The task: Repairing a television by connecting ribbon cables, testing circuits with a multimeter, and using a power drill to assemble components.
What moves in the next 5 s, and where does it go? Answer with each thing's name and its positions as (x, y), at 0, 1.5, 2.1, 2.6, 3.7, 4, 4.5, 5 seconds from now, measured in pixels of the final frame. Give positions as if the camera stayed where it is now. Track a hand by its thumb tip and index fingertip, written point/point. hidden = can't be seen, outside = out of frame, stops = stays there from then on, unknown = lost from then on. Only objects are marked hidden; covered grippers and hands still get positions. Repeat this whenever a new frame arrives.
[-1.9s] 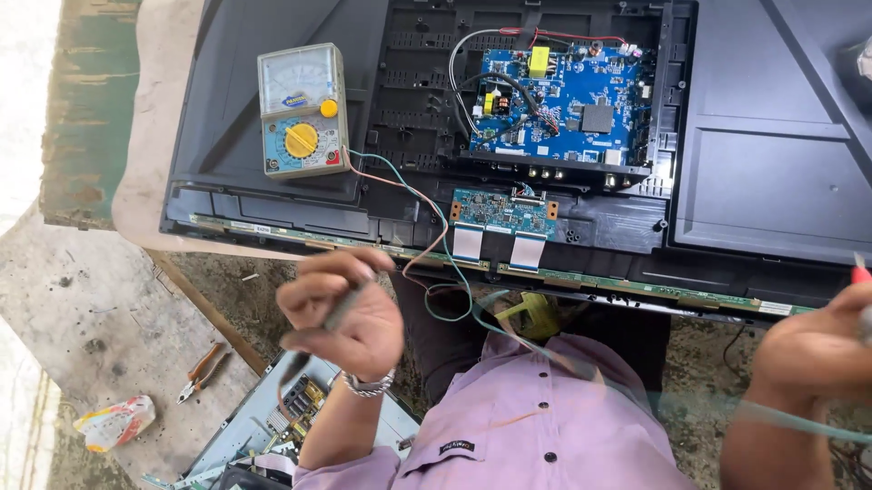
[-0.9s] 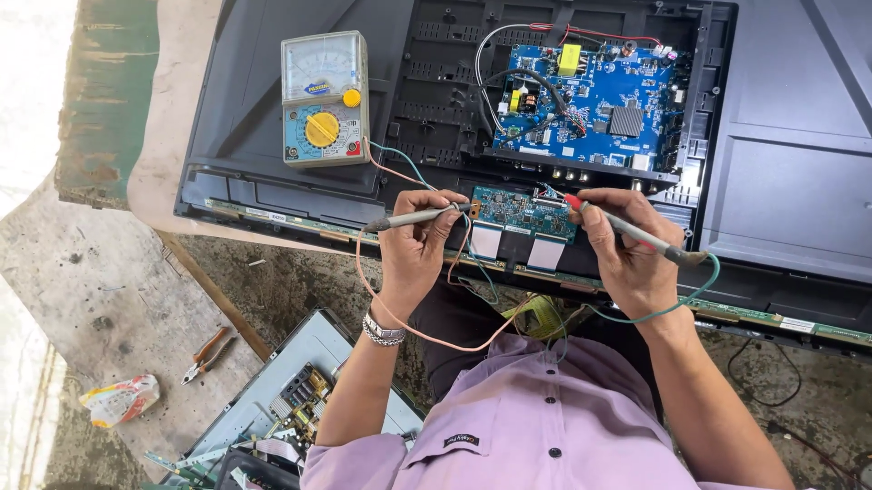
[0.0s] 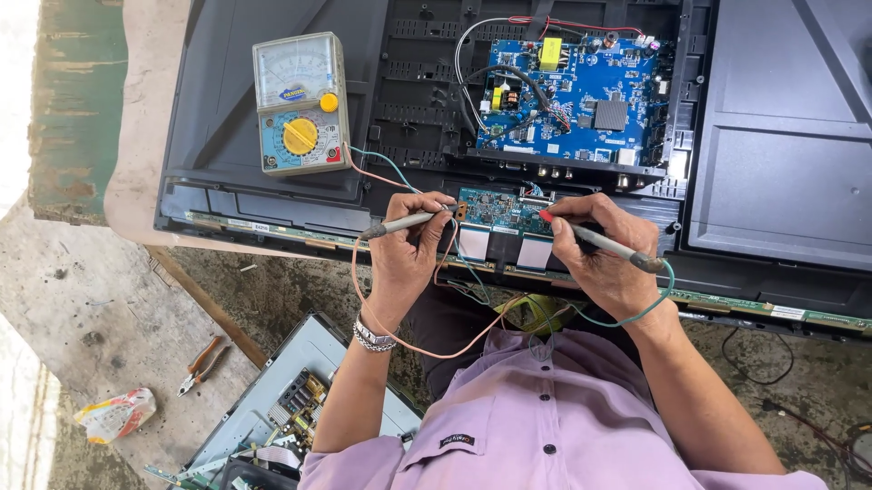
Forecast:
red-tipped gray test probe: (599, 240) (591, 243) (587, 241) (593, 256) (582, 337) (496, 327) (407, 215) (424, 218)
black-tipped gray test probe: (406, 222) (404, 225) (399, 227) (401, 248) (490, 343) (545, 306) (624, 241) (609, 243)
left hand: (445, 208)/(435, 209) (442, 217)/(433, 213) (439, 221)/(429, 217) (449, 237)/(437, 230) (519, 321)/(516, 303) (458, 299)/(469, 270) (447, 208)/(448, 198) (460, 210)/(462, 204)
right hand: (558, 214)/(554, 211) (548, 219)/(544, 211) (547, 220)/(547, 212) (542, 235)/(542, 225) (528, 302)/(523, 278) (538, 296)/(543, 274) (581, 210)/(578, 191) (561, 214)/(559, 206)

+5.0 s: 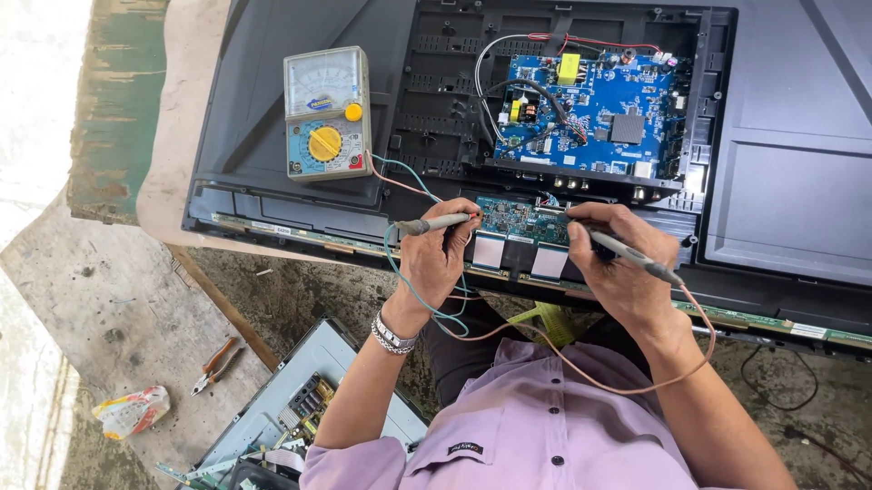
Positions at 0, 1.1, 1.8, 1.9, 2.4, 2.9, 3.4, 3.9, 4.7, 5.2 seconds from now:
analog multimeter with yellow dial: (327, 114) (327, 114) (327, 114) (327, 114) (312, 108) (286, 276) (320, 461) (305, 443) stops
red-tipped gray test probe: (439, 222) (438, 223) (456, 313) (435, 378) (281, 445) (272, 420) hidden hidden hidden hidden
black-tipped gray test probe: (621, 249) (596, 249) (595, 302) (500, 329) (285, 422) (291, 427) hidden hidden hidden hidden
left hand: (474, 214)/(477, 208) (472, 223)/(473, 213) (475, 279)/(491, 254) (449, 332)/(464, 287) (287, 422)/(298, 412) (291, 425)/(307, 381) outside/(310, 463) (294, 455)/(309, 469) outside outside
right hand: (573, 220)/(572, 213) (550, 229)/(547, 217) (529, 273)/(533, 253) (454, 332)/(474, 304) (256, 187)/(327, 101) (308, 337)/(308, 289) outside/(311, 450) (423, 380)/(414, 348) (474, 303)/(470, 285) unknown

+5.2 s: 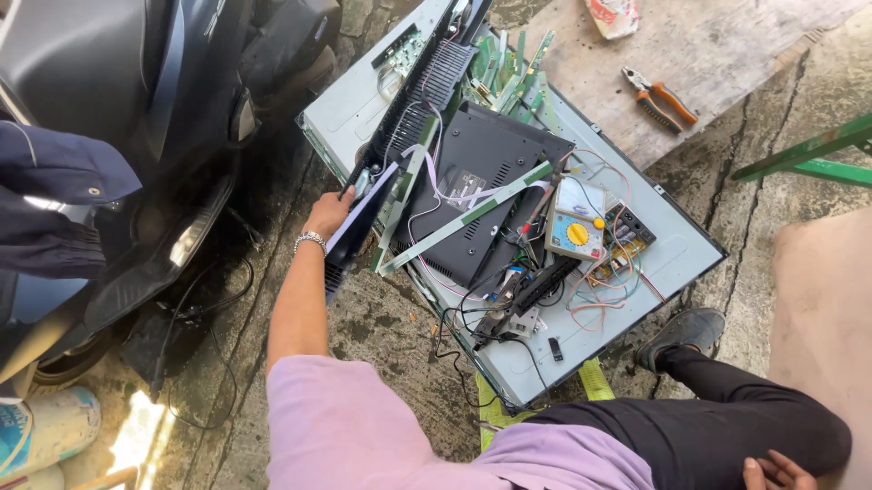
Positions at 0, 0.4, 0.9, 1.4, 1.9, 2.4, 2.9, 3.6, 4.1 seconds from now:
long black TV speaker cover: (402, 129) (390, 111) (299, 150) (397, 148) (532, 277) (865, 137) outside outside outside
small tan circuit board with ribbon cable: hidden hidden (287, 334) (344, 374) (434, 438) outside outside (734, 479) outside
left hand: (353, 186)/(346, 207) (323, 181)/(312, 177) (277, 138)/(266, 120) (350, 162)/(337, 131) (502, 144)/(459, 184) (623, 149)/(619, 184) (689, 284)/(677, 316) (805, 252)/(790, 220) (853, 397)/(798, 348)

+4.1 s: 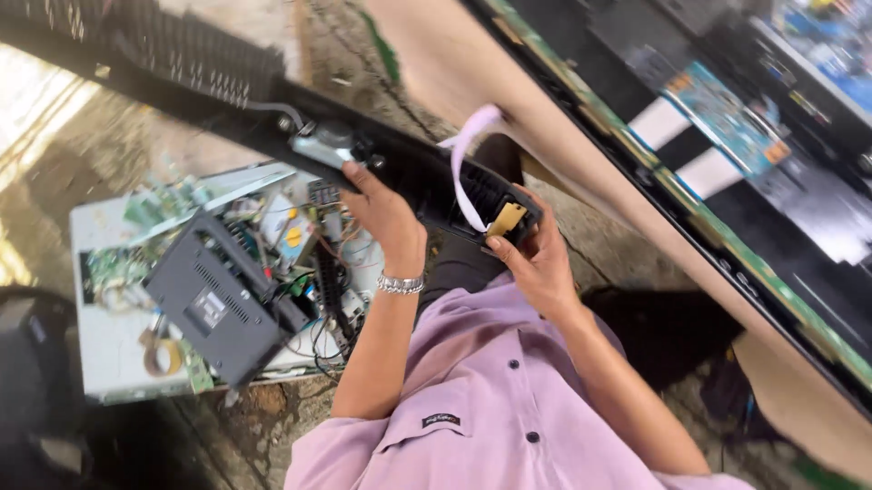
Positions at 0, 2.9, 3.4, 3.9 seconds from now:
long black TV speaker cover: (252, 102) (527, 248) stops
small tan circuit board with ribbon cable: (507, 219) (710, 430) (701, 432) (698, 424)
left hand: (348, 161)/(345, 163) (678, 403)/(743, 407) (664, 427)/(732, 406) (653, 427)/(733, 402)

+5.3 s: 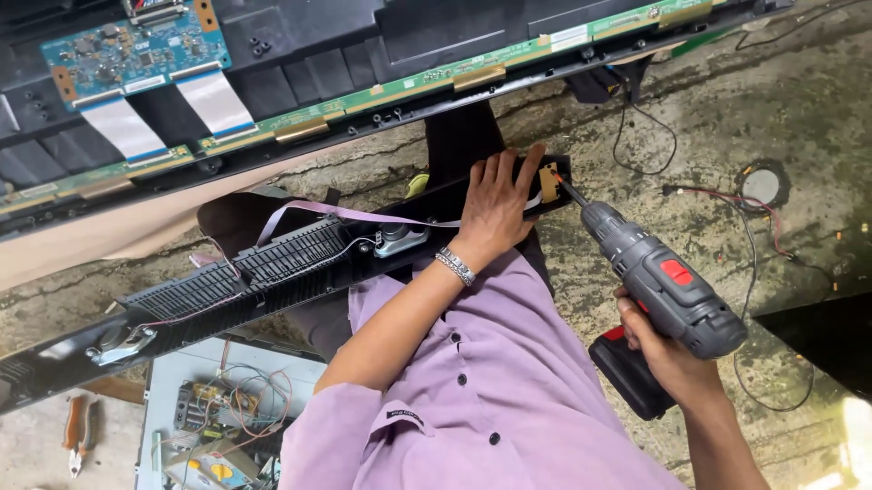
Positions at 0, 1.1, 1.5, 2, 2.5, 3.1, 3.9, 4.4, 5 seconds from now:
long black TV speaker cover: (279, 272) (292, 272) (283, 277) (275, 274) (279, 271) (279, 274) (277, 274) (280, 274) (569, 177)
gray and red cordless drill: (664, 289) (675, 247) (681, 154) (678, 128) (723, 185) (704, 190) (678, 175) (668, 171) outside
left hand: (539, 220)/(539, 146) (550, 217)/(538, 141) (543, 174)/(544, 143) (547, 157)/(549, 152) (543, 158)/(539, 150) (545, 158)/(541, 152) (552, 177)/(552, 174) (559, 184)/(560, 183) (580, 173)/(582, 174)
right hand: (623, 305)/(618, 296) (647, 284)/(645, 249) (666, 211)/(672, 201) (664, 188)/(693, 194) (686, 243)/(712, 258) (681, 238)/(666, 203) (668, 224)/(681, 220) (676, 228)/(668, 211) outside

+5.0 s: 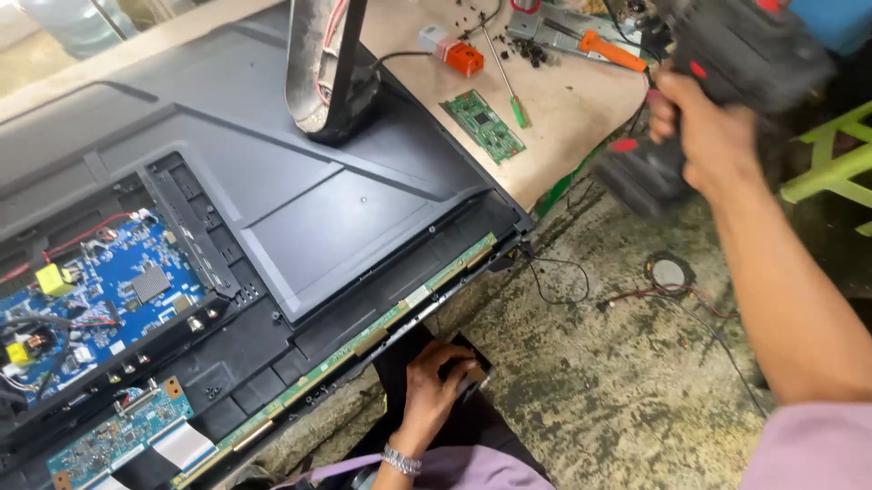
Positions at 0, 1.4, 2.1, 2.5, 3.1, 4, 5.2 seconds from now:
long black TV speaker cover: (466, 365) outside (435, 399) (372, 470) outside outside hidden
gray and red cordless drill: (729, 68) (605, 31) (605, 31) hidden hidden hidden hidden
left hand: (471, 359)/(474, 358) (448, 353)/(452, 346) (503, 102)/(507, 107) (557, 183)/(563, 157) (463, 384)/(455, 377) (452, 371)/(449, 365) unknown
right hand: (659, 79)/(660, 84) (464, 376)/(469, 350) (446, 395)/(443, 386) (468, 384)/(466, 375) (482, 365)/(475, 348) (494, 368)/(492, 357) unknown

